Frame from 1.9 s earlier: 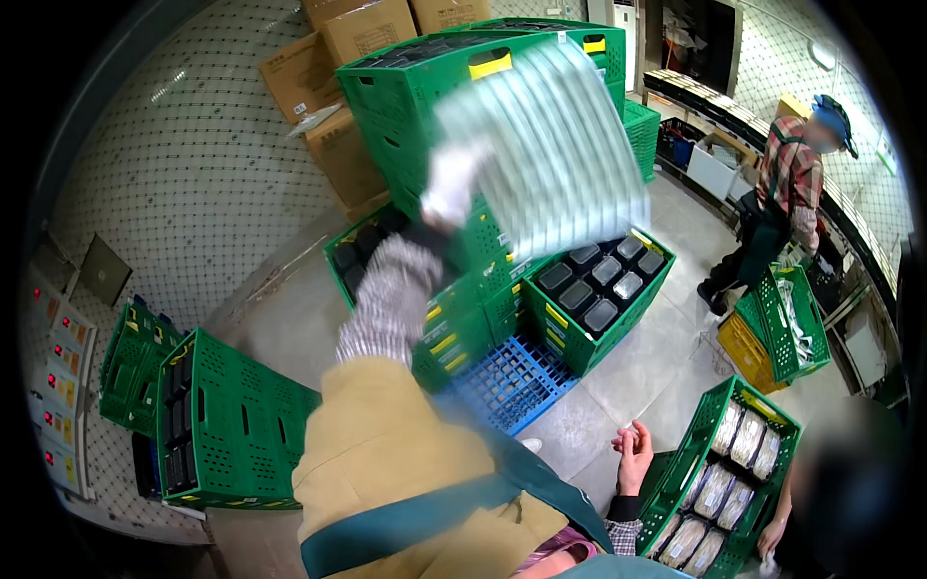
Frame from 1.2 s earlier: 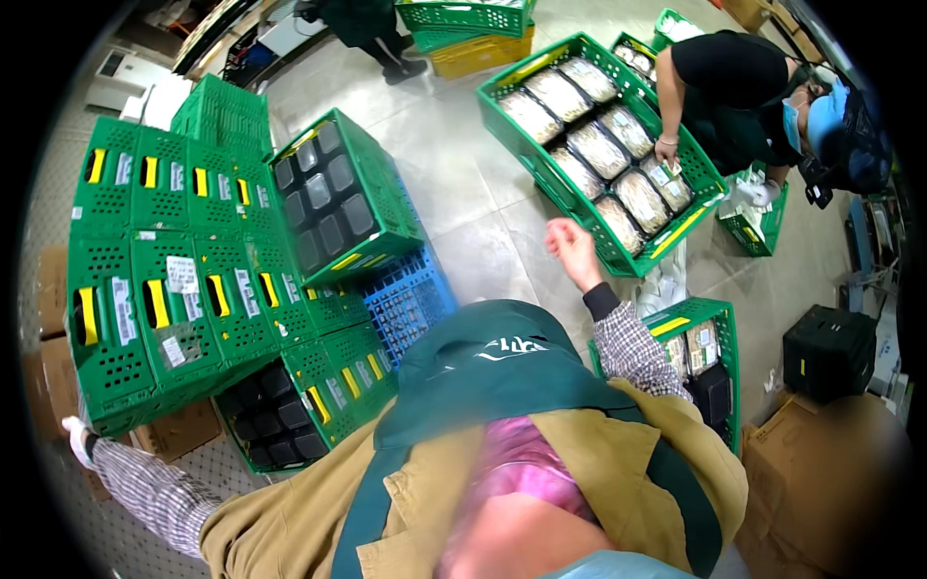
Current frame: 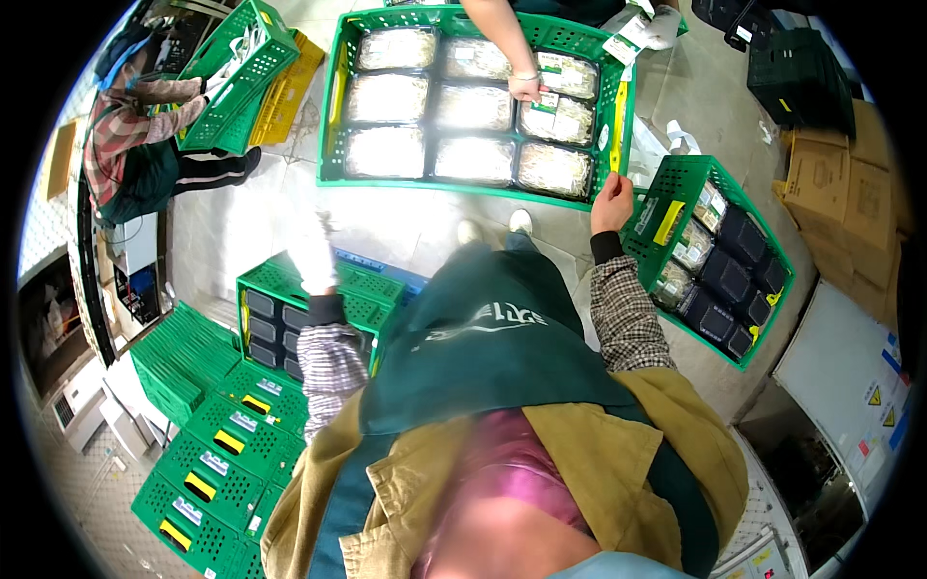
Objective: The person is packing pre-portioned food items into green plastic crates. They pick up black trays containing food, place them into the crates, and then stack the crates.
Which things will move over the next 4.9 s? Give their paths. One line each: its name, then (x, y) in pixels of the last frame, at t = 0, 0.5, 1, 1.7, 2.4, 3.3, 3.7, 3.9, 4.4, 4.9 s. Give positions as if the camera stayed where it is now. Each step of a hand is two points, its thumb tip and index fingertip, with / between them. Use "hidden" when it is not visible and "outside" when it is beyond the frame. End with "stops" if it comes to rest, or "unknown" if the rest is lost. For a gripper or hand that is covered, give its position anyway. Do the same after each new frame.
sheet of sticker labels: hidden hidden hidden outside (249, 555) (480, 272) (502, 245) (506, 236) (526, 243) (509, 261)
left hand: (311, 212)/(326, 215) (404, 283)/(421, 297) (357, 312)/(328, 318) outside (276, 567)/outside (429, 247)/(436, 235) (446, 210)/(452, 220) (452, 202)/(460, 209) (460, 219)/(463, 241) (452, 250)/(459, 264)
right hand: (613, 174)/(614, 179) (638, 190)/(637, 195) (521, 168)/(521, 176) (354, 319)/(372, 309) (233, 480)/(221, 515) (463, 224)/(449, 200) (494, 183)/(490, 173) (506, 176)/(494, 153) (580, 83)/(599, 76) (587, 70)/(597, 60)

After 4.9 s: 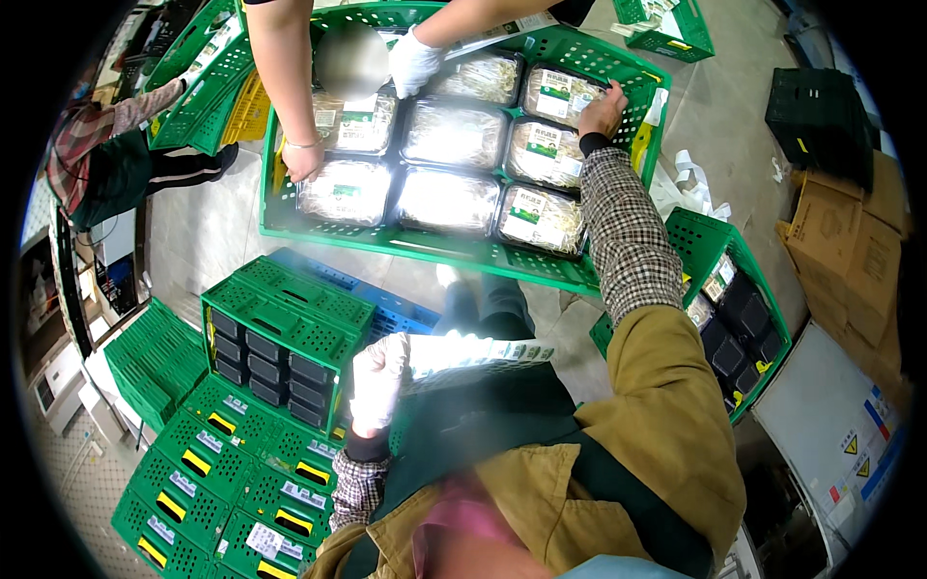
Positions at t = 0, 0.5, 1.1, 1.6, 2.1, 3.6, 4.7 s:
sheet of sticker labels: (471, 356) (450, 352) (445, 359) (462, 396) (429, 372) (289, 443) hidden
left hand: (403, 341)/(412, 356) (370, 335)/(380, 359) (385, 334)/(393, 328) (406, 361)/(409, 364) (360, 357)/(369, 356) (239, 471)/(232, 452) (254, 559)/(237, 539)
right hand: (597, 95)/(611, 84) (560, 152)/(573, 153) (470, 319)/(457, 297) (589, 207)/(594, 210) (553, 215)/(566, 218) (641, 286)/(647, 278) (689, 318)/(698, 310)

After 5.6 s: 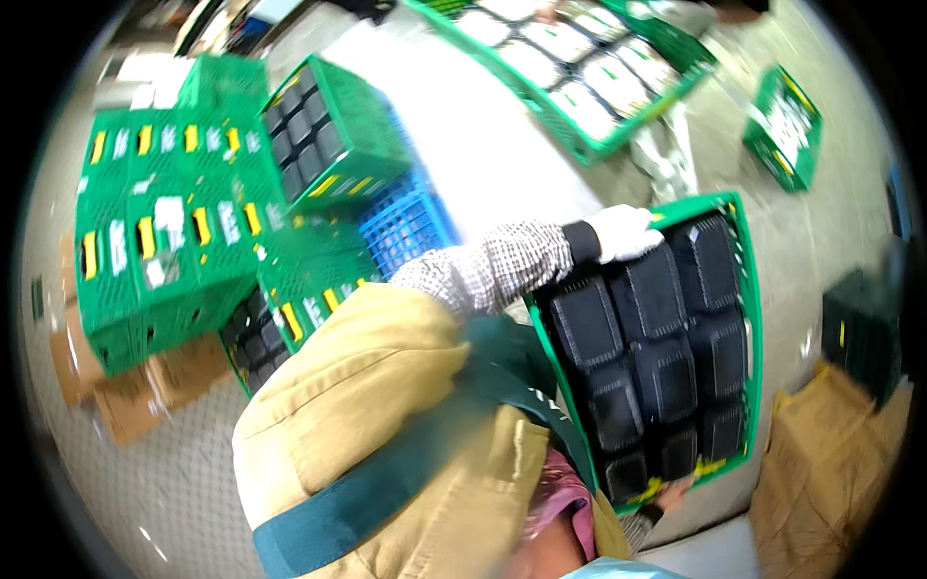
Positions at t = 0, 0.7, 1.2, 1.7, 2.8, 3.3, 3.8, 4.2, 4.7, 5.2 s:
green crate of black trays: (652, 355) (441, 222) (322, 133) (313, 128) (296, 118) (290, 129) (292, 110) stops
green crate of black trays: hidden (349, 542) (349, 542) (349, 542) (349, 542) (349, 542) (349, 542) (349, 542) (396, 566) (417, 557)
left hand: (657, 241)/(640, 231) (274, 204)/(292, 203) (270, 238)/(278, 239) (311, 192)/(318, 189) (299, 192)/(303, 190) (295, 185)/(299, 183) (335, 344)/(342, 345) (459, 578)/outside outside/(457, 577) outside
right hand: (689, 479)/(686, 478) (834, 302)/(820, 335) outside (285, 69)/(287, 65) (328, 116)/(333, 104) (321, 110)/(323, 97) (313, 94)/(303, 92) (245, 320)/(239, 316) (325, 526)/(320, 523) (348, 544)/(345, 532)

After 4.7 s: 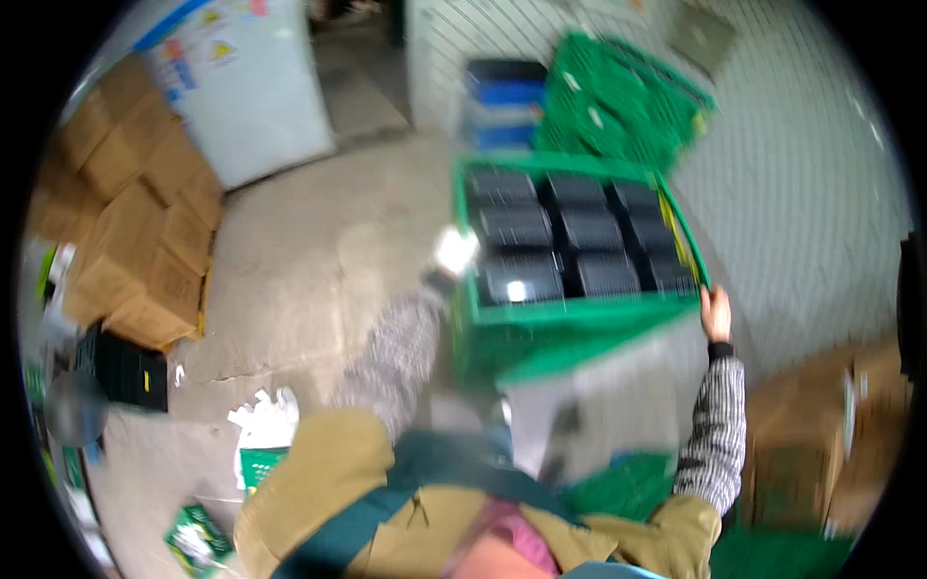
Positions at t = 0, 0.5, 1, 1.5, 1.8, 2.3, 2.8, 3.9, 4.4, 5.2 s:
green crate of black trays: (579, 239) (555, 241) (459, 277) (261, 478) (261, 505) stops
black tray of sprouts: (589, 229) (589, 229) (589, 229) (589, 229) (589, 229) (231, 526) (235, 511) stops
black tray of sprouts: (514, 226) (514, 226) (514, 226) (514, 226) (514, 226) (261, 557) (274, 557) (250, 561) stops
black tray of sprouts: (521, 278) (521, 278) (521, 278) (521, 278) (521, 278) (521, 278) (521, 278) (292, 563) (273, 571) (274, 570)
black tray of sprouts: (671, 272) (671, 272) (671, 272) (671, 272) (671, 272) (671, 272) (671, 272) (265, 450) stops
black tray of sprouts: (607, 274) (607, 274) (607, 274) (607, 274) (607, 274) (607, 274) (607, 274) (607, 274) (607, 274) (249, 516)
left hand: (473, 231)/(467, 245) (455, 226)/(452, 239) (309, 350)/(320, 364) (252, 559)/(258, 563) outside (273, 563)/(244, 560) (258, 561)/(268, 559) (315, 567)/(285, 561) (279, 576)/(273, 563) (284, 521)/(256, 515)
right hand: (702, 289)/(710, 286) (678, 214)/(682, 233) (617, 138)/(637, 159) (255, 335)/(268, 334) (230, 404)/(241, 401) (247, 504)/(223, 509) (220, 485)/(218, 484) (253, 453)/(244, 452) (233, 444)/(236, 444) (242, 436)/(230, 437)

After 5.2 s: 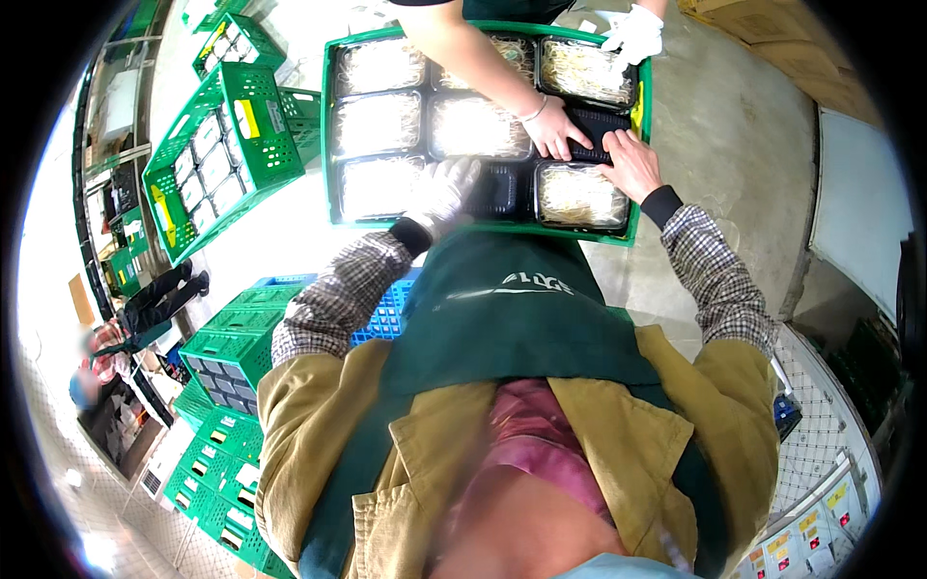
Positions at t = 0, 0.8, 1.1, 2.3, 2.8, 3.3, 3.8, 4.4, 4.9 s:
green crate of black trays: (485, 130) (485, 130) (485, 130) (540, 153) (510, 121) (484, 122) (471, 110) stops
black tray of sprouts: (485, 191) (470, 192) (488, 186) (467, 52) stops
left hand: (471, 215)/(478, 162) (447, 180)/(449, 166) (435, 167)/(435, 150) (445, 216)/(448, 215) (460, 5)/(442, 7) (494, 20)/(494, 3) (322, 210)/(309, 208) (358, 211)/(342, 209) (392, 202)/(377, 201)
right hand: (606, 169)/(609, 144) (645, 184)/(651, 169) (646, 177)/(651, 163) (618, 50)/(640, 67) (586, 190)/(564, 188) (505, 206)/(483, 215) (595, 212)/(586, 232) (660, 198)/(661, 201) (629, 180)/(632, 179)

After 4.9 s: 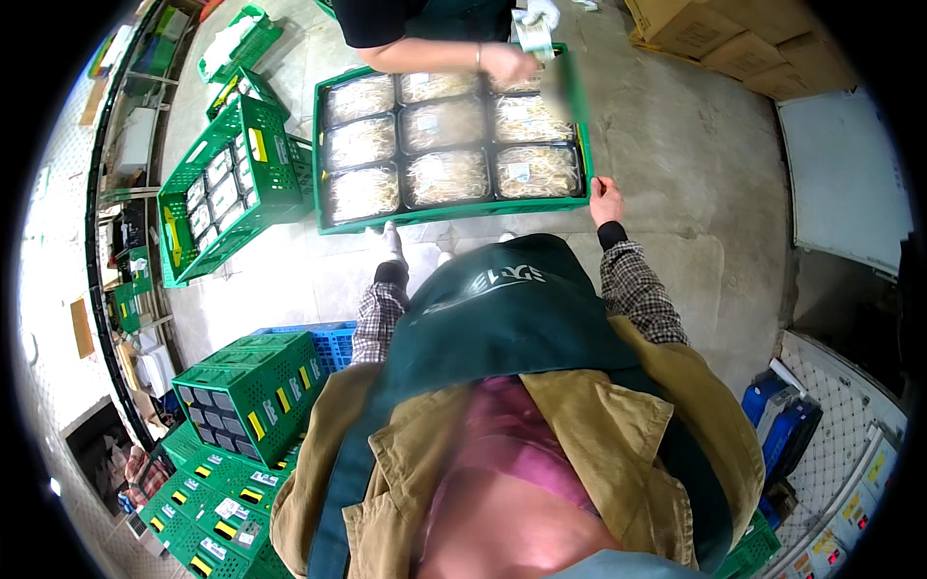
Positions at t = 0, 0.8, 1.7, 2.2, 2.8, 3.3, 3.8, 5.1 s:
black tray of sprouts: (533, 119) (533, 119) (533, 119) (551, 116) (640, 121) (678, 136) (318, 178) hidden
black tray of sprouts: (521, 77) (521, 77) (521, 77) (521, 77) (521, 77) (548, 106) (261, 240) hidden
black tray of sprouts: (537, 171) (537, 171) (537, 171) (554, 172) (632, 183) (673, 208) (323, 217) hidden
left hand: (387, 224)/(374, 225) (394, 220)/(385, 222) (402, 247)/(396, 246) (463, 196)/(457, 187) (530, 139)/(530, 136) (543, 119)/(548, 121) (260, 268)/(265, 266) (198, 260)/(204, 259)
right hand: (594, 178)/(598, 178) (604, 177)/(606, 176) (570, 141)/(576, 140) (587, 124)/(597, 130) (672, 149)/(679, 162) (731, 179)/(734, 182) (398, 105)/(404, 96) (226, 228)/(237, 216)

